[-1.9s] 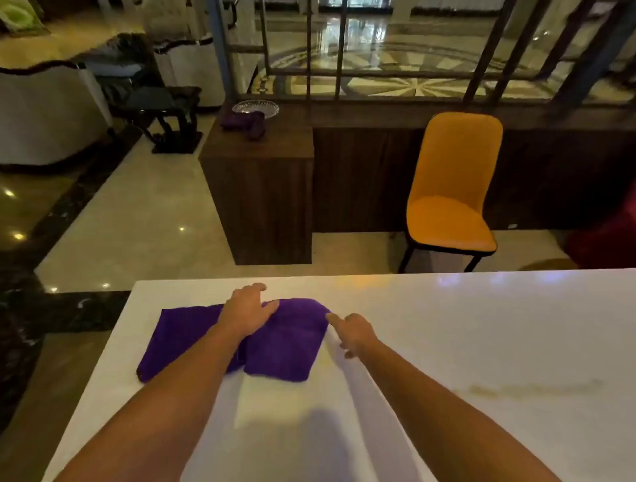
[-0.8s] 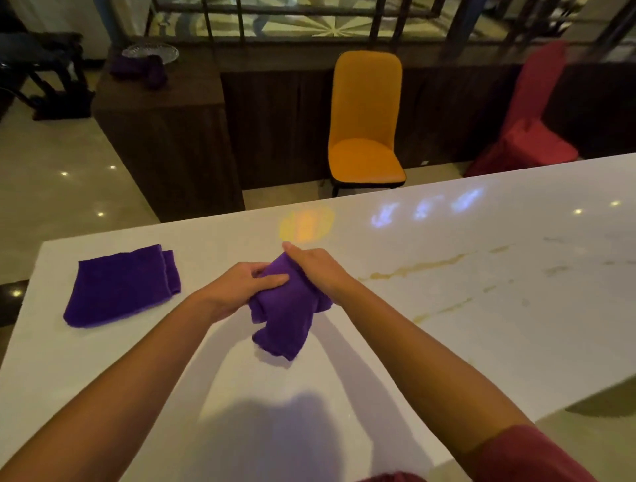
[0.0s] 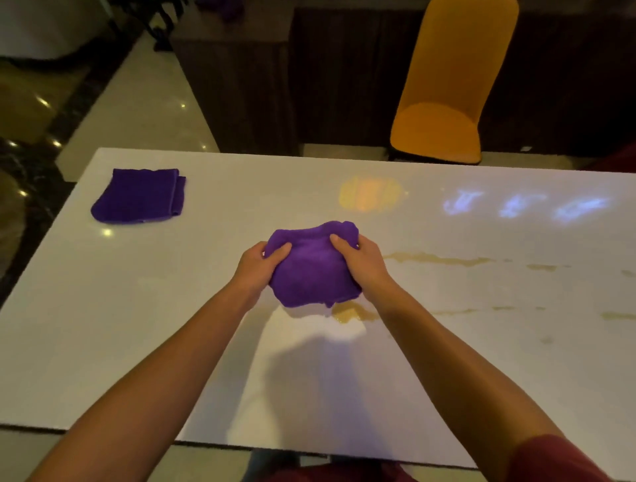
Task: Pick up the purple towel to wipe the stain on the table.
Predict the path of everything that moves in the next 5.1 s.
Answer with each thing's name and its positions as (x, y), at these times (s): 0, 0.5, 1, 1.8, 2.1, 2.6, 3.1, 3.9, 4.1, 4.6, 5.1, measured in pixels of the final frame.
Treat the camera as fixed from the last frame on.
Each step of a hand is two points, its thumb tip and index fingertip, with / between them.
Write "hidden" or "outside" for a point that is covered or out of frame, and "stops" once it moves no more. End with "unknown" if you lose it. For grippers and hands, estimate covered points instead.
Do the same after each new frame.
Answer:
purple towel: (313, 264) (314, 251) (312, 245) (492, 254) (442, 245) (530, 252) (555, 272) (621, 246) (613, 278) (586, 219) outside
left hand: (289, 243)/(285, 245) (267, 254)/(251, 244) (272, 249)/(252, 244) (380, 229)/(362, 216) (378, 225)/(363, 214) (384, 230)/(366, 216) (486, 229)/(467, 214) (521, 232)/(495, 222) (521, 233)/(494, 223) (518, 234)/(492, 222) (598, 244)/(571, 227)
right hand: (333, 234)/(332, 234) (309, 237)/(320, 216) (289, 245)/(302, 225) (476, 246)/(485, 228) (413, 241)/(426, 224) (511, 241)/(524, 228) (540, 272)/(536, 248) (605, 238)/(613, 223) (596, 270)/(601, 253) (574, 213)/(579, 199) outside

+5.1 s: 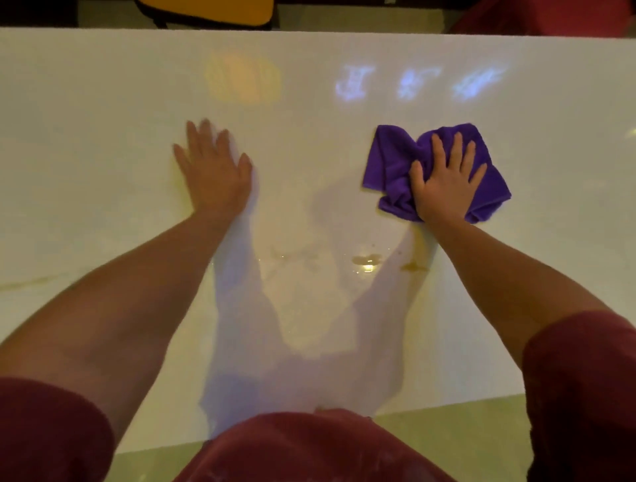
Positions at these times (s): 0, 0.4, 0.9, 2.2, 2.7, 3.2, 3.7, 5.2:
purple towel: (437, 174) (419, 249) (408, 239) (129, 326) outside outside outside outside
left hand: (242, 157)/(216, 132) (289, 162)/(253, 143) (164, 271)/(123, 256) outside outside outside outside outside
right hand: (417, 164)/(439, 139) (398, 243)/(417, 216) (381, 238)/(394, 207) (93, 339)/(113, 300) outside outside outside outside

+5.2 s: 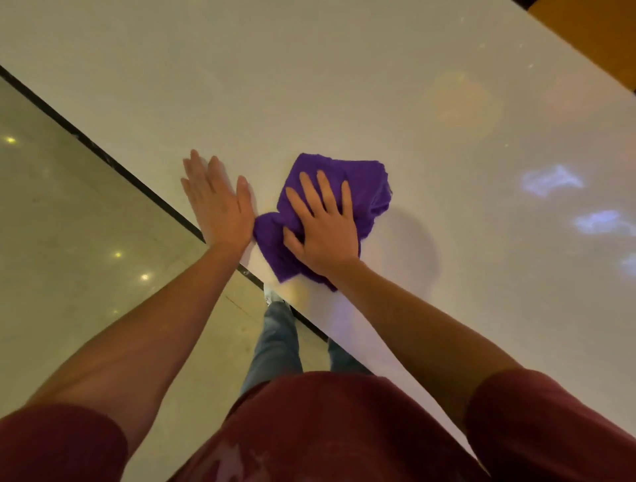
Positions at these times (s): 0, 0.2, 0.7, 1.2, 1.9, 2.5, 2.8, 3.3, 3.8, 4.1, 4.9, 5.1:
purple towel: (324, 217) (386, 226) (379, 177) (465, 321) (541, 400) (604, 352) (546, 424) outside outside outside outside (559, 338)
left hand: (237, 175)/(211, 161) (296, 223)/(273, 205) (295, 222)/(270, 203) (352, 258)/(334, 227) (451, 321)/(429, 289) (511, 327)/(482, 297) (525, 338)/(494, 304) (614, 385)/(617, 348) (623, 366)/(612, 332) (622, 366)/(611, 330) (534, 363)/(526, 333) (456, 360)/(448, 331)
right hand: (286, 224)/(296, 187) (349, 226)/(362, 192) (343, 172)/(365, 144) (429, 311)/(447, 275) (506, 397)/(518, 357) (572, 336)/(594, 310) (510, 411)/(533, 381) outside outside outside (614, 385)/outside (529, 329)/(552, 303)

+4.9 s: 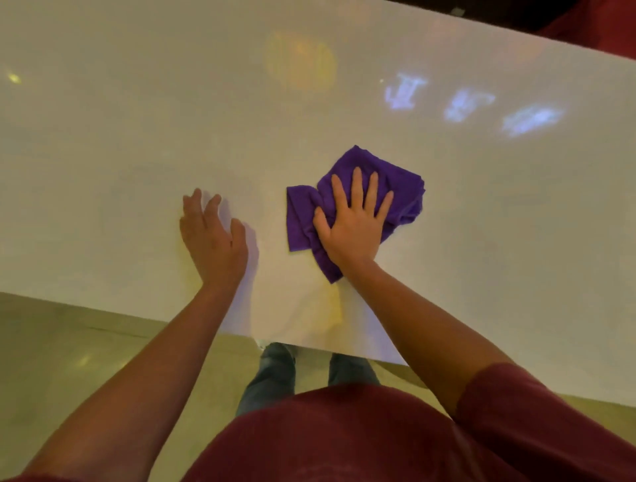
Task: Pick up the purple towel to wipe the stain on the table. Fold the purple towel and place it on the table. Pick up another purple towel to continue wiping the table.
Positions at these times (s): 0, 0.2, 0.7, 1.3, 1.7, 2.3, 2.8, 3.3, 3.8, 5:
purple towel: (355, 209) (261, 193) (107, 229) outside outside outside outside outside outside outside
left hand: (231, 223)/(213, 201) (162, 256)/(143, 234) (42, 252)/(32, 238) outside outside outside outside outside outside outside
right hand: (321, 208)/(338, 180) (221, 198)/(242, 167) (77, 241)/(65, 227) outside outside outside outside outside outside outside

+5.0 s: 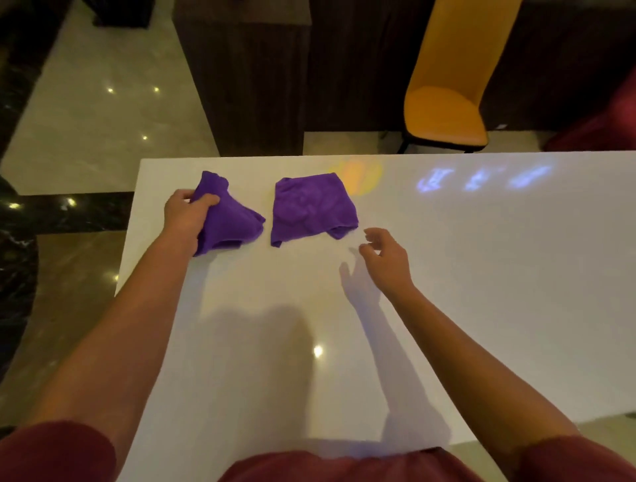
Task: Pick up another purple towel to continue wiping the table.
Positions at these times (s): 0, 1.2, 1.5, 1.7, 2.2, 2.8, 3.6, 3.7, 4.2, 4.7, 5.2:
purple towel: (224, 216) (492, 273) (474, 263) (469, 260) (368, 280) (426, 330) (479, 334) (485, 301) (437, 211) (510, 312) (484, 215)
left hand: (220, 195)/(201, 191) (473, 273)/(459, 265) (415, 275)/(389, 255) (332, 329)/(303, 325) (309, 354)/(275, 356) (306, 360)/(276, 352) (344, 343)/(318, 331) (386, 320)/(362, 303) (403, 299)/(373, 299) stops
right hand: (363, 245)/(364, 234) (506, 244)/(503, 253) (499, 242)/(501, 224) (473, 249)/(477, 230) (351, 279)/(354, 255) (410, 336)/(404, 306) (471, 356)/(451, 324) (476, 317)/(459, 287) (427, 211)/(426, 193) (503, 325)/(489, 298) (477, 218)/(470, 201)

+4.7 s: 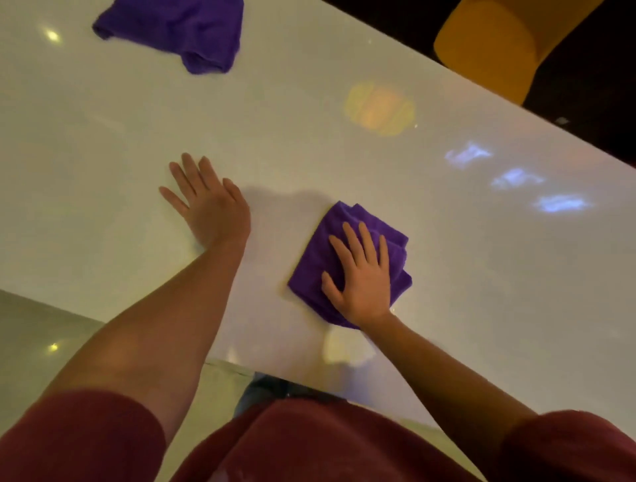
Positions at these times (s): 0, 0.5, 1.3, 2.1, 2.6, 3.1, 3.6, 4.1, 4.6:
purple towel: (351, 264) (408, 150) (465, 270) (501, 326) (532, 247) (634, 315) (595, 275) outside (574, 348)
left hand: (223, 185)/(198, 165) (228, 185)/(198, 167) (349, 219)/(327, 195) (366, 222)/(338, 200) (423, 267)/(422, 246) (528, 280)/(516, 255) (527, 277)/(511, 252) (526, 278)/(509, 253) (494, 284)/(485, 260)
right hand: (325, 269)/(335, 237) (388, 141)/(399, 122) (443, 274)/(444, 240) (480, 320)/(494, 291) (519, 243)/(524, 221) (620, 306)/(631, 285) (584, 275)/(584, 250) outside (555, 343)/(567, 317)

